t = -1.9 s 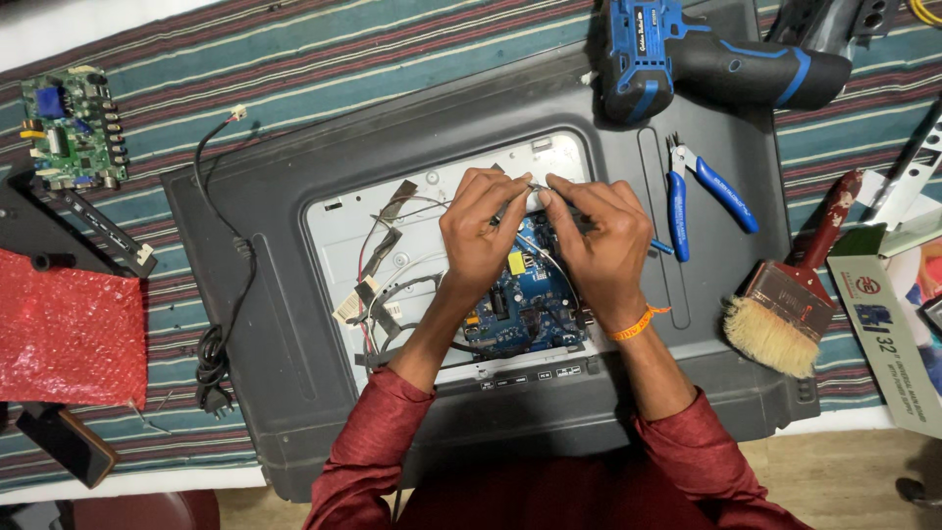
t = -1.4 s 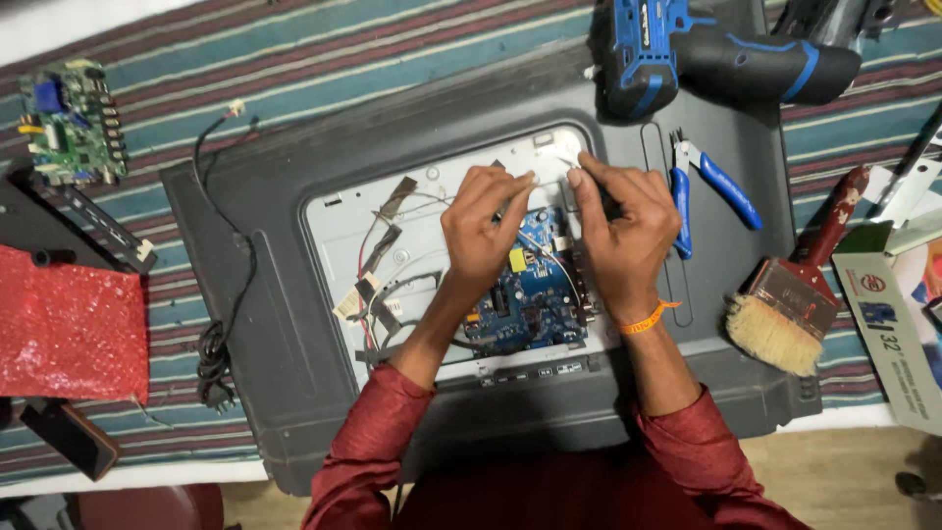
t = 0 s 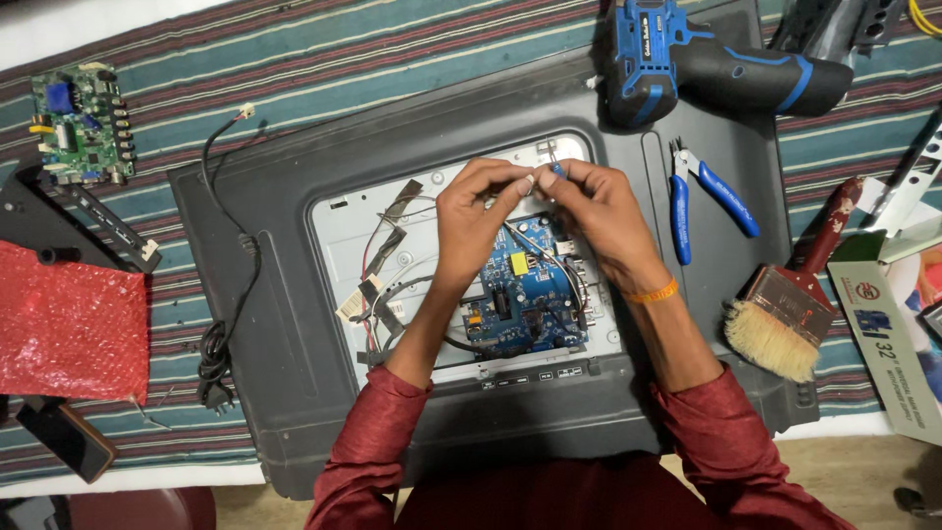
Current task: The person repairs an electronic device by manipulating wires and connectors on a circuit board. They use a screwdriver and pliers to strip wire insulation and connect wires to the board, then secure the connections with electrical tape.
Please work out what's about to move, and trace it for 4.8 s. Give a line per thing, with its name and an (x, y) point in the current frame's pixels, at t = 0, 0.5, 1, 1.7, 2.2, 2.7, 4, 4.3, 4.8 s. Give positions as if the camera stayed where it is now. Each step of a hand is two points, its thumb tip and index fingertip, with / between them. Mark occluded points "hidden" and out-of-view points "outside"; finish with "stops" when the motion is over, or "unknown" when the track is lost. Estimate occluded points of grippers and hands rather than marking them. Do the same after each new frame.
small blue screwdriver: (561, 174) (555, 179) (556, 183) (563, 188) (563, 180) (567, 191) (563, 193) (559, 193) (553, 191)
right hand: (546, 182)/(533, 183) (532, 188)/(537, 165) (510, 187)/(529, 169) (510, 188)/(530, 175) (527, 186)/(541, 172) (501, 198)/(559, 205) (501, 191)/(554, 209) (496, 187)/(546, 202) (492, 188)/(537, 202)

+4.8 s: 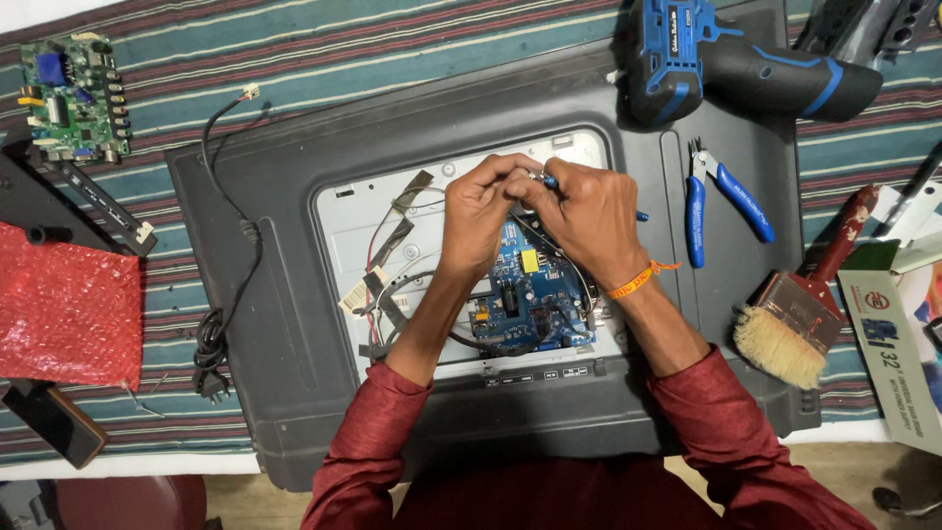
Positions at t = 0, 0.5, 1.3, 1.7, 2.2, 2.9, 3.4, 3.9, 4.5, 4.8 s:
small blue screwdriver: (571, 188) (570, 192) (633, 183) (601, 181) (598, 182) (604, 168) (597, 162) (592, 189) stops
left hand: (528, 181)/(535, 162) (528, 186)/(536, 171) (513, 172)/(525, 163) (517, 174)/(527, 162) (519, 175)/(533, 163) (523, 154)/(518, 140) (526, 142)/(526, 131) (526, 154)/(535, 133) (529, 159)/(532, 104) (532, 156)/(529, 129)
right hand: (508, 183)/(553, 198) (517, 183)/(554, 198) (575, 154)/(586, 153) (557, 177)/(549, 150) (548, 180)/(544, 157) (581, 155)/(590, 137) (586, 161)/(585, 129) (579, 186)/(579, 167) (573, 189)/(571, 166) (572, 188)/(571, 166)

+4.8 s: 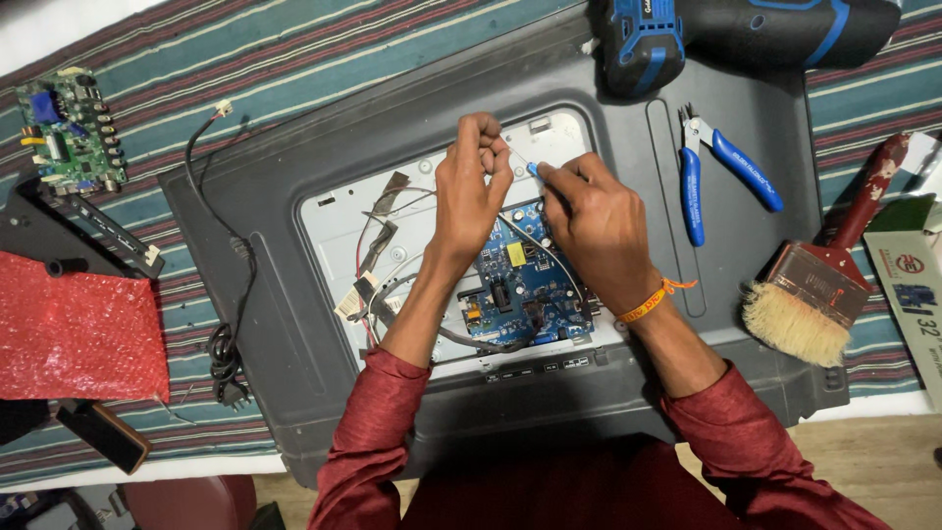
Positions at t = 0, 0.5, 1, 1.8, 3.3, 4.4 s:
left hand: (504, 157)/(496, 130) (507, 154)/(495, 148) (506, 156)/(494, 155) (505, 156)/(492, 159) (505, 157)/(491, 162) (504, 164)/(488, 166)

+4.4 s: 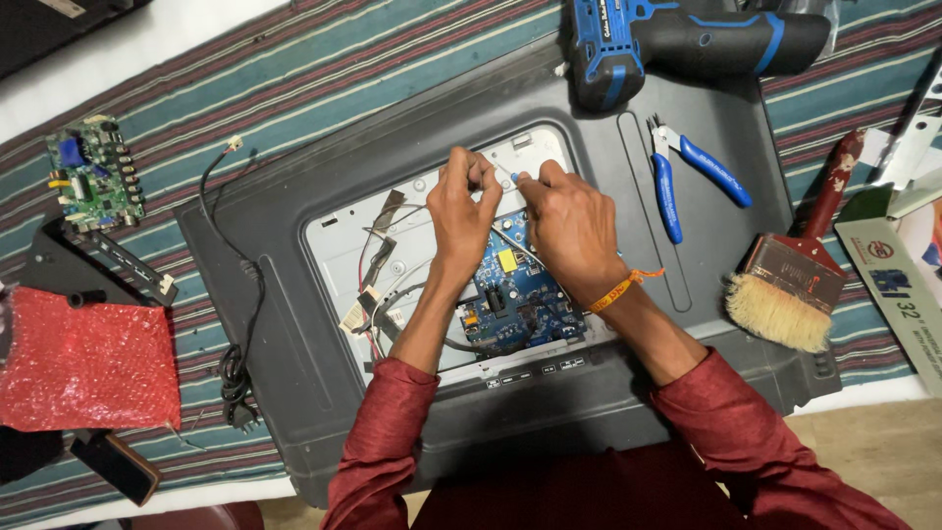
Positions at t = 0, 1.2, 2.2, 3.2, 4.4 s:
small blue screwdriver: (545, 199) (862, 162) (852, 154) stops
thin wire bundle with small white connector: (525, 253) (521, 256) (483, 279) (505, 284) (520, 255)
left hand: (492, 175)/(477, 177) (488, 207)/(492, 191) (495, 219)/(503, 202) (491, 228)/(500, 212) (482, 215)/(478, 201)
right hand: (532, 204)/(517, 180) (829, 155)/(832, 136) (483, 341)/(479, 323) (501, 342)/(498, 315) (510, 195)/(515, 194)

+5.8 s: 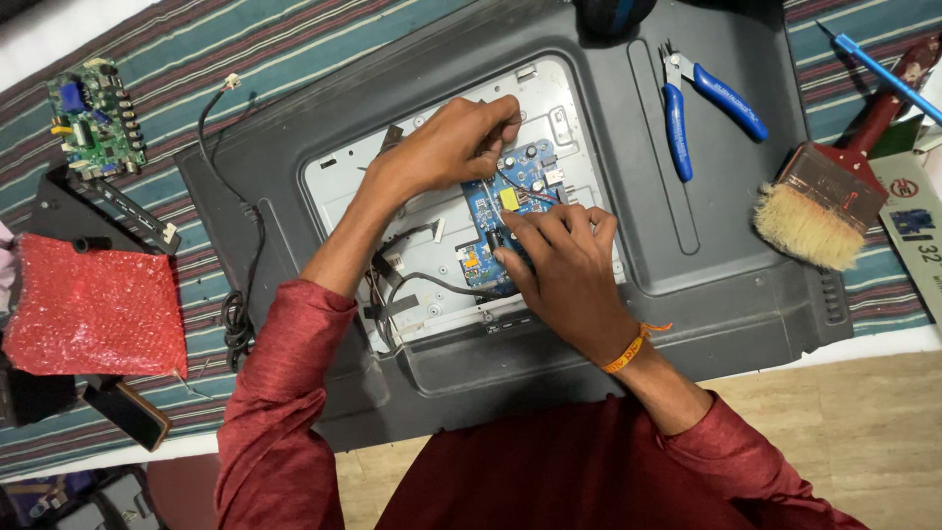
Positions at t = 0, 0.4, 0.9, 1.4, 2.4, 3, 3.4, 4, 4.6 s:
thin wire bundle with small white connector: (495, 209) (496, 210) (499, 208) (516, 216) (524, 193) (522, 192) (522, 190) (530, 182) (531, 176)
left hand: (494, 152)/(497, 139) (493, 163)/(498, 141) (496, 168)/(497, 144) (496, 153)/(500, 137) (477, 136)/(475, 106) (479, 134)/(476, 111) (473, 136)/(471, 114) (396, 174)/(384, 149) (393, 200)/(384, 181)
right hand: (498, 255)/(506, 214) (503, 255)/(510, 215) (507, 254)/(517, 216) (532, 238)/(537, 207) (501, 148)/(496, 144) (501, 150)/(498, 146) (508, 147)/(506, 146) (511, 145)/(513, 140) (513, 143)/(512, 135)

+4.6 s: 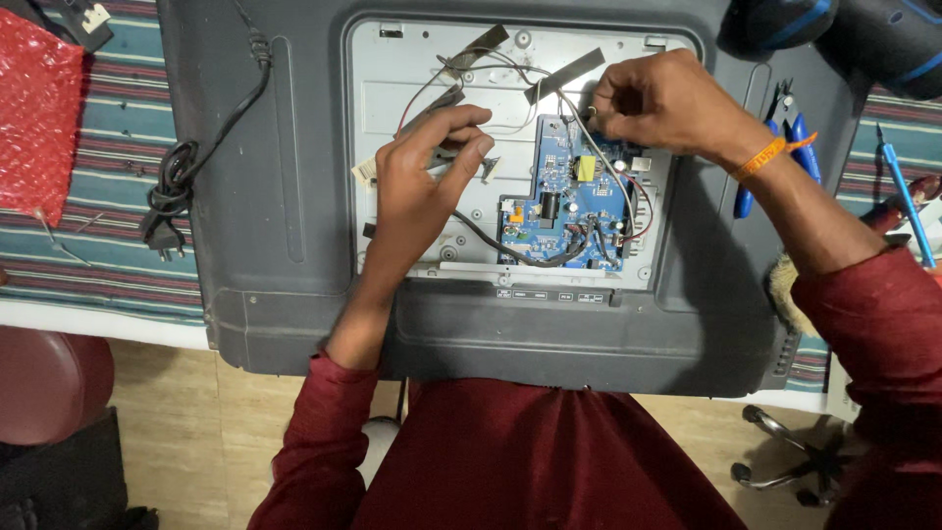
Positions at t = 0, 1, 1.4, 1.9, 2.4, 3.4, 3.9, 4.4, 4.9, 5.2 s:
small blue screwdriver: (905, 197) (905, 197) (905, 197) outside (639, 117) (630, 108) (682, 106) (636, 114) stops
thin wire bundle with small white connector: (606, 165) (625, 201) (612, 190) (615, 178) (597, 150) (577, 146) (606, 154) (582, 144) stops
left hand: (487, 143)/(484, 114) (621, 122)/(627, 100) (594, 82)/(601, 77) (581, 77)/(587, 70) (561, 67)/(567, 60) (556, 75)/(560, 67) (567, 79)/(570, 73) stops
right hand: (603, 123)/(605, 113) (637, 112)/(647, 99) (899, 177)/(934, 153) (926, 199)/outside (618, 106)/(625, 62) (604, 94)/(605, 56) (648, 71)/(655, 33) (600, 80)/(607, 58) stops

